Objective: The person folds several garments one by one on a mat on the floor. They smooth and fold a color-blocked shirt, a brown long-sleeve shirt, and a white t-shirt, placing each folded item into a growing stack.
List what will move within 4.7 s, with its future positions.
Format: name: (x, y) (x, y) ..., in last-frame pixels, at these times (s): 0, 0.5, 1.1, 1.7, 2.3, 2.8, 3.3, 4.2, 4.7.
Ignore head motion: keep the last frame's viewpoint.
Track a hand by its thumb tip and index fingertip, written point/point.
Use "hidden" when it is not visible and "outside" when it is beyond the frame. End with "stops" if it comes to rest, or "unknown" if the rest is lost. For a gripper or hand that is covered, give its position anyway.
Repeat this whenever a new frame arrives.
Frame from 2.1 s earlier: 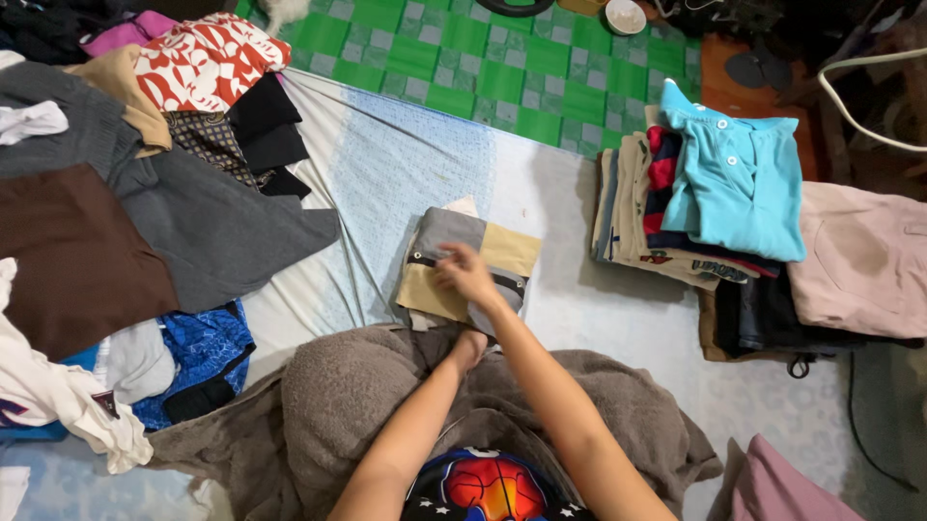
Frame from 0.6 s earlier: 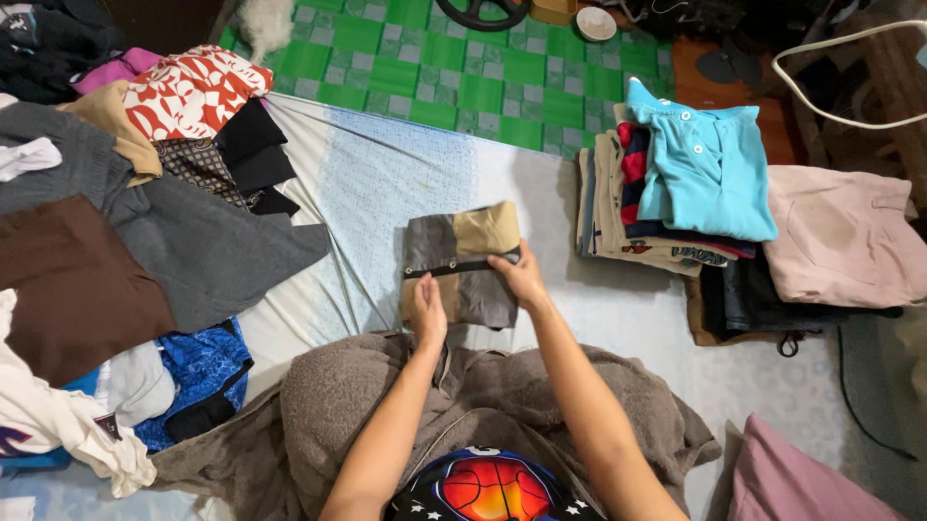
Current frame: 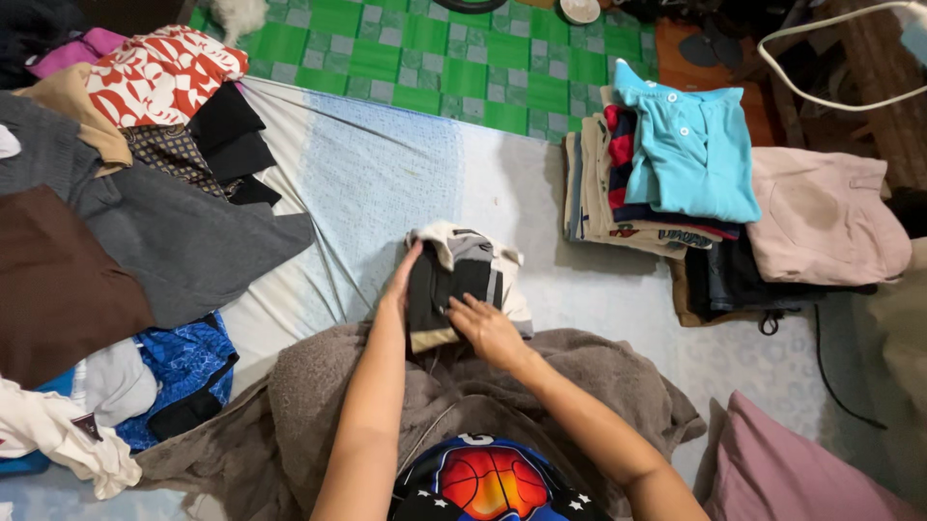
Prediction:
color-blocked collared shirt: (461, 287) (463, 304) (463, 310) (456, 299) stops
left hand: (419, 238)/(441, 246) (424, 252)/(419, 247) (441, 255)/(423, 250) (417, 244)/(398, 232) (456, 257)/(448, 249) (466, 239)/(459, 237) (447, 299)/(420, 270) (420, 296)/(380, 284) (430, 295)/(408, 289)
right hand: (468, 327)/(454, 312) (468, 380)/(447, 344) (510, 260)/(518, 260) (486, 238)/(490, 232) (469, 274)/(474, 254) (469, 291)/(472, 262) (465, 292)/(475, 258) (464, 307)/(479, 273) (479, 301)/(494, 267)

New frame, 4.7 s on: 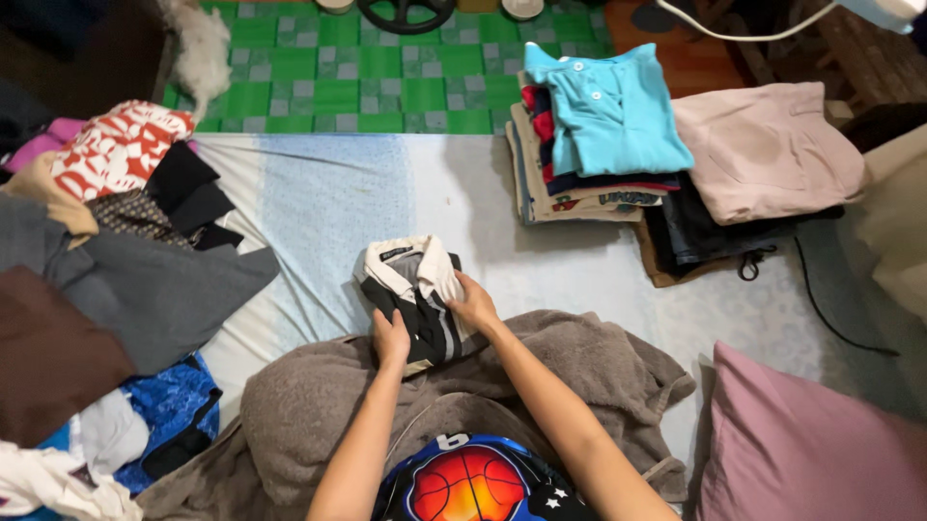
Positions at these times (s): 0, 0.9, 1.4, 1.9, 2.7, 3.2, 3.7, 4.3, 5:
color-blocked collared shirt: (420, 304) (673, 69) (634, 113) (607, 103) stops
brown shirt: (52, 356) (52, 356) (52, 356) (52, 356) (52, 356) (43, 347) (298, 295) (431, 277) (488, 236)
left hand: (397, 303)/(378, 301) (598, 85)/(571, 66) (563, 144)/(542, 124) (519, 170)/(510, 161) (355, 326)/(341, 310) (107, 370)/(105, 355) (278, 264)/(274, 254) (383, 255)/(393, 245) (475, 275)/(454, 220)
right hand: (445, 300)/(455, 264) (695, 80)/(714, 40) (664, 129)/(665, 115) (716, 121)/(721, 105) (375, 359)/(352, 326) (326, 356)/(309, 320) (321, 319)/(324, 271) (482, 225)/(500, 235) (519, 171)/(504, 146)

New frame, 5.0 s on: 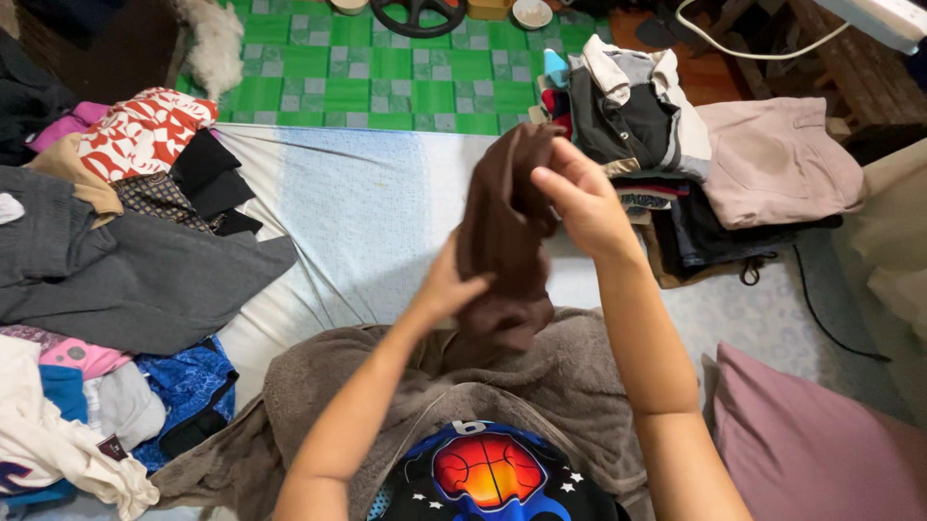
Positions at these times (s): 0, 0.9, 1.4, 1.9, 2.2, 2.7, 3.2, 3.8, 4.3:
brown shirt: (507, 239) (450, 288) (456, 308) (461, 287) (463, 271) (440, 179) (454, 229) (405, 311) (383, 289)
left hand: (491, 277)/(472, 222) (427, 289)/(403, 265) (464, 287)/(458, 251) (414, 271)/(415, 259) (397, 246)/(401, 233) (303, 98)/(314, 79) (328, 164)/(331, 145) (329, 270)/(336, 260) (292, 228)/(296, 215)
right hand: (543, 175)/(528, 150) (437, 306)/(436, 291) (451, 282)/(442, 268) (510, 242)/(497, 234) (527, 208)/(518, 201) (590, 140)/(582, 126) (607, 162)/(598, 160) (453, 305)/(447, 281) (461, 307)/(454, 282)

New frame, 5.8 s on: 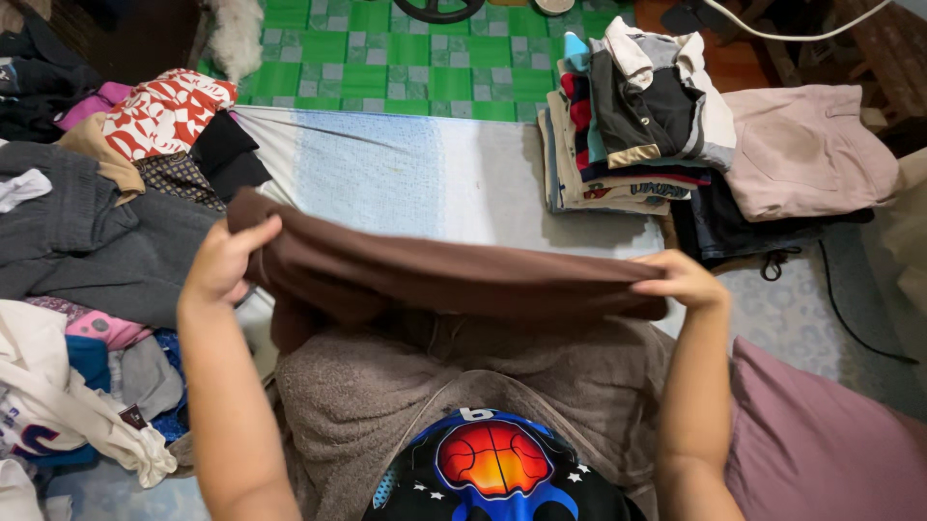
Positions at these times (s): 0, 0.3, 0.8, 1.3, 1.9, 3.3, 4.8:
brown shirt: (442, 282) (480, 297) (463, 310) (460, 295) (446, 310) (468, 289) (464, 253)
left hand: (271, 217)/(276, 203) (315, 262)/(328, 259) (319, 274)/(325, 282) (285, 267)/(287, 276) (277, 297)/(290, 290) (229, 255)/(245, 243) (233, 218)/(213, 181)
right hand: (638, 288)/(630, 279) (675, 246)/(610, 246) (635, 272)/(641, 235) (648, 252)/(651, 228) (592, 267)/(603, 244) (702, 202)/(669, 202) (733, 194)/(732, 182)

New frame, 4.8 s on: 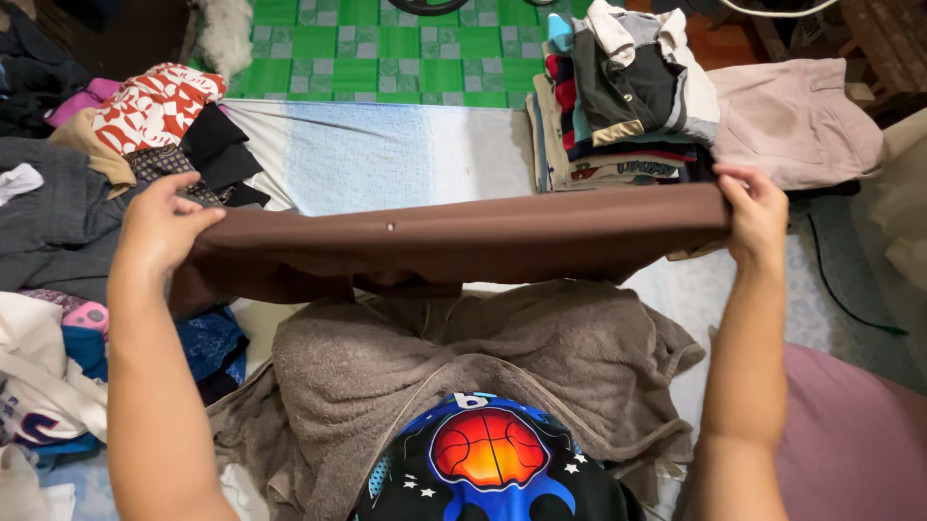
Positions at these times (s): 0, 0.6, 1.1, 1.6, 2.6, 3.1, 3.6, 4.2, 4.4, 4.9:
brown shirt: (452, 246) (469, 334) (462, 315) (455, 300) (463, 353) (463, 349) (467, 352) (451, 359) (443, 366) (436, 362)
left hand: (218, 215)/(197, 179) (254, 362)/(252, 342) (260, 289)/(274, 274) (212, 366)/(227, 353) (253, 368)/(243, 358) (335, 296)/(334, 282) (302, 289)/(299, 275) (299, 294)/(290, 268) (285, 300)/(276, 267) (268, 417)/(283, 391)
right hand: (722, 181)/(720, 169) (719, 320)/(717, 304) (719, 252)/(712, 242) (720, 309)/(717, 297) (660, 354)/(671, 319) (629, 341)/(631, 332) (621, 332)/(621, 321) (369, 311)/(369, 284) (380, 305)/(374, 271) (409, 408)/(388, 410)

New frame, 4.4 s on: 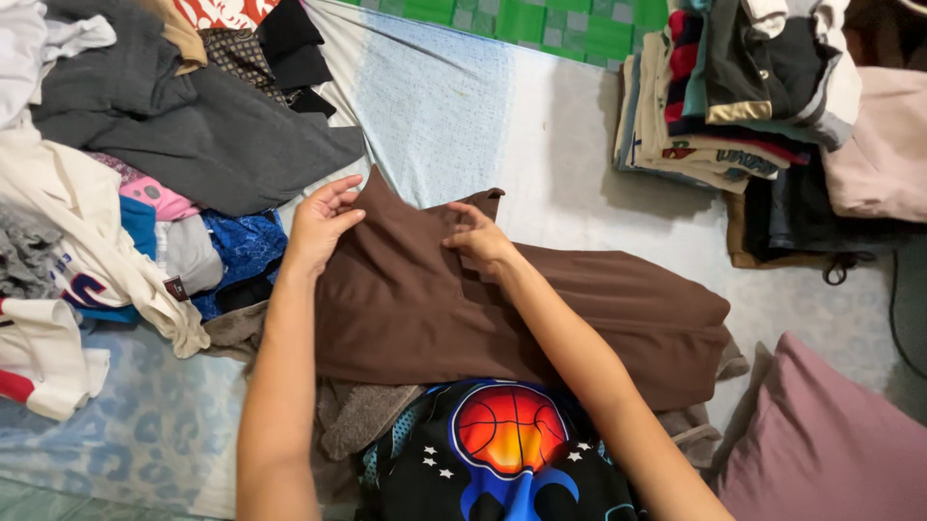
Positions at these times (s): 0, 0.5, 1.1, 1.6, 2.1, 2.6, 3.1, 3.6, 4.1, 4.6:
brown shirt: (500, 316) (504, 309) (511, 307) (503, 306) (506, 309) (506, 312) (513, 293) (511, 283) (514, 311) (522, 318)
left hand: (363, 213)/(360, 177) (330, 322)/(349, 302) (375, 247)/(379, 236) (424, 197)/(399, 209) (447, 207)/(438, 213) (448, 228)/(420, 234) (452, 163)/(458, 188) (442, 168)/(434, 178) (380, 233)/(396, 222) (392, 320)/(378, 297)
right hand: (448, 241)/(447, 205) (469, 347)/(451, 344) (530, 302)/(516, 292) (631, 260)/(628, 247) (617, 277)/(609, 277) (625, 276)/(615, 276) (646, 245)/(642, 243) (657, 237)/(661, 230) (731, 315)/(734, 306) (700, 368)/(697, 345)

